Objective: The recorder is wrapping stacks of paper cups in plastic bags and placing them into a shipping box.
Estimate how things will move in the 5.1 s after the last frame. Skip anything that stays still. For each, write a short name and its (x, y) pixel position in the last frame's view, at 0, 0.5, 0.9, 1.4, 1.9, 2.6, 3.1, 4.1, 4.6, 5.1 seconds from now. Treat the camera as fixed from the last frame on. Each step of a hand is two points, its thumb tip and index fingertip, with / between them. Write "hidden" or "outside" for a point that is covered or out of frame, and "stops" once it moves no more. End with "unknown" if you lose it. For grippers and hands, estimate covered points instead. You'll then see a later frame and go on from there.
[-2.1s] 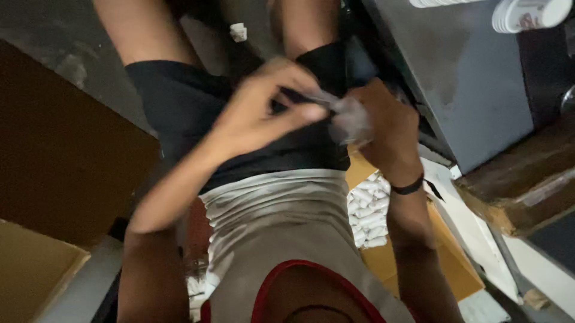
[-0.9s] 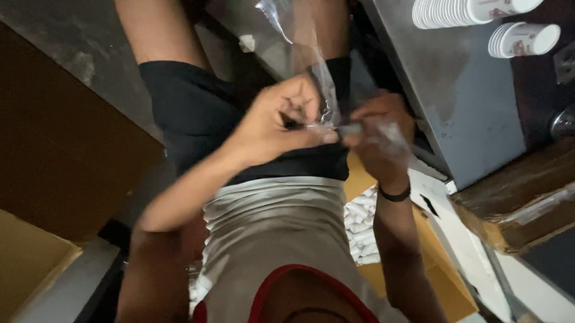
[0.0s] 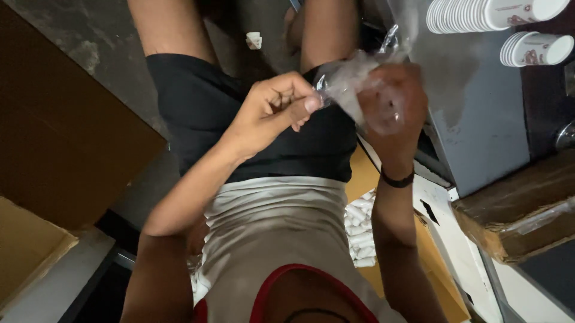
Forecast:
short stack of paper cups: (492, 13) (492, 13) (492, 13) (503, 18) hidden hidden hidden hidden hidden hidden
clear plastic bag: (352, 81) (347, 89) (339, 119) (489, 23) hidden hidden hidden hidden hidden hidden
clear plastic bag: hidden hidden hidden hidden hidden (434, 134) (345, 138) (321, 92) (339, 93) (330, 77)
left hand: (313, 105)/(314, 105) (326, 93)/(314, 102) (339, 116)/(332, 124) (449, 59)/(481, 45) (360, 130)/(366, 109) (377, 144)/(382, 145) (344, 122)/(313, 125) (294, 61)/(254, 80) (341, 131)/(329, 121) (334, 100)/(334, 101)
right hand: (352, 96)/(363, 88) (355, 106)/(357, 94) (337, 132)/(333, 118) (494, 54)/(528, 30) (329, 158)/(325, 148) (401, 141)/(451, 95) (339, 146)/(349, 116) (370, 118)/(374, 110) (387, 107)/(395, 93) (336, 101)/(342, 92)

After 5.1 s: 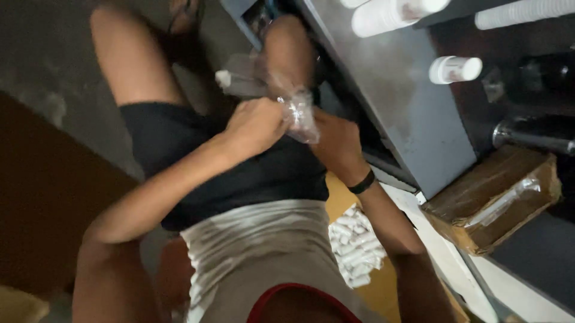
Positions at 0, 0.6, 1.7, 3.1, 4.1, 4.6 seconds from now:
short stack of paper cups: (395, 14) (378, 47) hidden hidden hidden hidden
clear plastic bag: (289, 106) (385, 47) hidden hidden hidden hidden
clear plastic bag: hidden hidden (342, 124) (293, 133) (308, 81) outside
left hand: (296, 125)/(296, 127) (327, 81)/(340, 69) (312, 135)/(322, 143) (283, 121)/(275, 106) (310, 107)/(295, 107) (341, 51)/(354, 40)
right hand: (298, 126)/(302, 118) (359, 80)/(376, 57) (339, 143)/(361, 105) (278, 146)/(280, 135) (307, 121)/(307, 109) (370, 39)/(380, 26)

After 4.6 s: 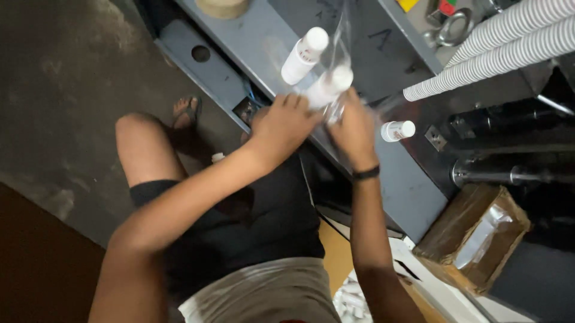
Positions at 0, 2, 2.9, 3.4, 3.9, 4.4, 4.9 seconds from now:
long stack of paper cups: (494, 63) (494, 63) (494, 63) (432, 70) (346, 80) (329, 53) (339, 77)
left hand: (306, 125)/(314, 117) (360, 170)/(349, 115) (350, 142)/(353, 142) (388, 162)/(381, 146) (336, 117)/(314, 93) (339, 105)/(316, 79) (351, 121)/(331, 100)
right hand: (327, 115)/(332, 106) (490, 180)/(567, 145) (440, 124)/(487, 121) unknown

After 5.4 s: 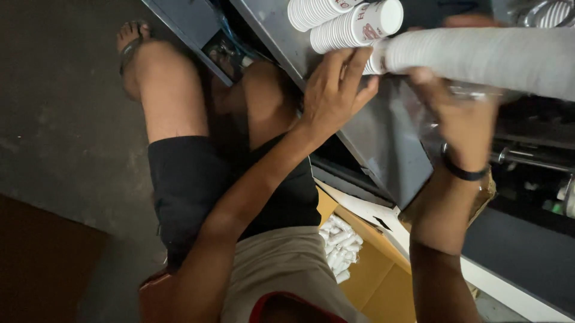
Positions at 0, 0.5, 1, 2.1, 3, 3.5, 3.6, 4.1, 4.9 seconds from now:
long stack of paper cups: (481, 57) (471, 88) (483, 111) hidden hidden hidden hidden hidden hidden
short stack of paper cups: (376, 57) (430, 76) stops
short stack of paper cups: hidden hidden hidden hidden (400, 97) (400, 97) (400, 97) (366, 148) (330, 192)
clear plastic bag: hidden hidden hidden (388, 131) (361, 158) (371, 156) (433, 149) (380, 137) (332, 195)
left hand: (376, 81)/(367, 47) (387, 104)/(378, 73) (398, 127)/(383, 95) (388, 165)/(382, 131) (346, 197)/(338, 197) (350, 168)/(367, 156) (396, 162)/(418, 154) (334, 164)/(338, 147) (300, 193)/(292, 184)
right hand: (418, 81)/(448, 47) (423, 103)/(451, 65) (441, 123)/(481, 89) (370, 149)/(403, 112) (333, 182)/(337, 172) (381, 172)/(377, 158) (446, 149)/(445, 148) (368, 184)/(367, 173) (426, 216)/(421, 175)

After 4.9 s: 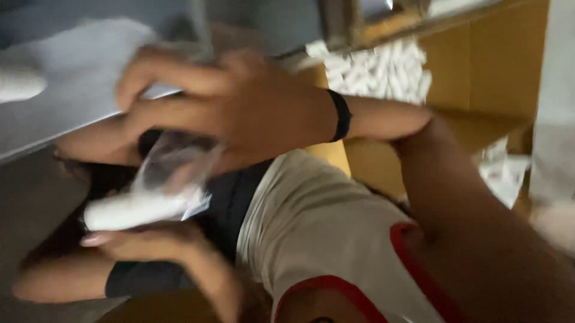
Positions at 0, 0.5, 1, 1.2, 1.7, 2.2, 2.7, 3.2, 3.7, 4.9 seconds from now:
short stack of paper cups: outside outside outside outside outside (94, 126) (141, 224) (332, 157) hidden hidden
clear plastic bag: (178, 161) (169, 187) (142, 184) (114, 237) (14, 171) (63, 109) (132, 227) (332, 158) hidden hidden
left hand: (194, 180)/(187, 176) (142, 211)/(132, 200) unknown
right hand: (167, 192)/(140, 121) (195, 189)/(170, 150) (198, 209)/(171, 206) (196, 193)/(186, 185) (54, 107)/(16, 86) (129, 190)/(127, 180) (110, 223)/(103, 195) outside unknown

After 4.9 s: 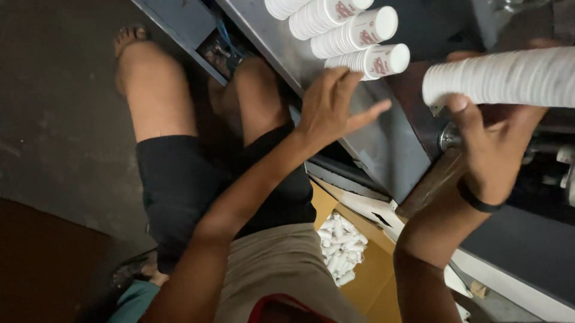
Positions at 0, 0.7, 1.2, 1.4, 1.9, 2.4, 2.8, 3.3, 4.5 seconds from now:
long stack of paper cups: (503, 79) (502, 112) (476, 93) (492, 116) (457, 117) (500, 124) (422, 91) (422, 91) hidden
short stack of paper cups: (368, 62) (349, 33) (349, 33) (349, 33) (349, 33) (349, 33) (349, 33) (349, 33) hidden
short stack of paper cups: hidden (387, 87) (368, 57) (368, 57) (368, 57) (368, 57) (368, 57) (368, 57) hidden
short stack of paper cups: hidden hidden hidden hidden hidden (395, 110) (377, 106) (362, 103) (362, 103)
clear plastic bag: hidden hidden hidden hidden hidden hidden hidden (479, 191) (360, 172)
left hand: (381, 103)/(359, 71) (385, 115)/(370, 87) (379, 106)/(371, 77) (387, 128)/(374, 96) (390, 131)/(383, 109) (386, 130)/(377, 104) (363, 133)/(355, 115) (363, 128)/(365, 114) (362, 173)/(362, 170)
right hand: (454, 101)/(531, 61) (459, 126)/(529, 99) (413, 105)/(463, 76) (448, 130)/(506, 98) (437, 131)/(487, 104) (439, 123)/(514, 112) (443, 129)/(476, 116) (461, 199)/(467, 200) (414, 189)/(431, 167)

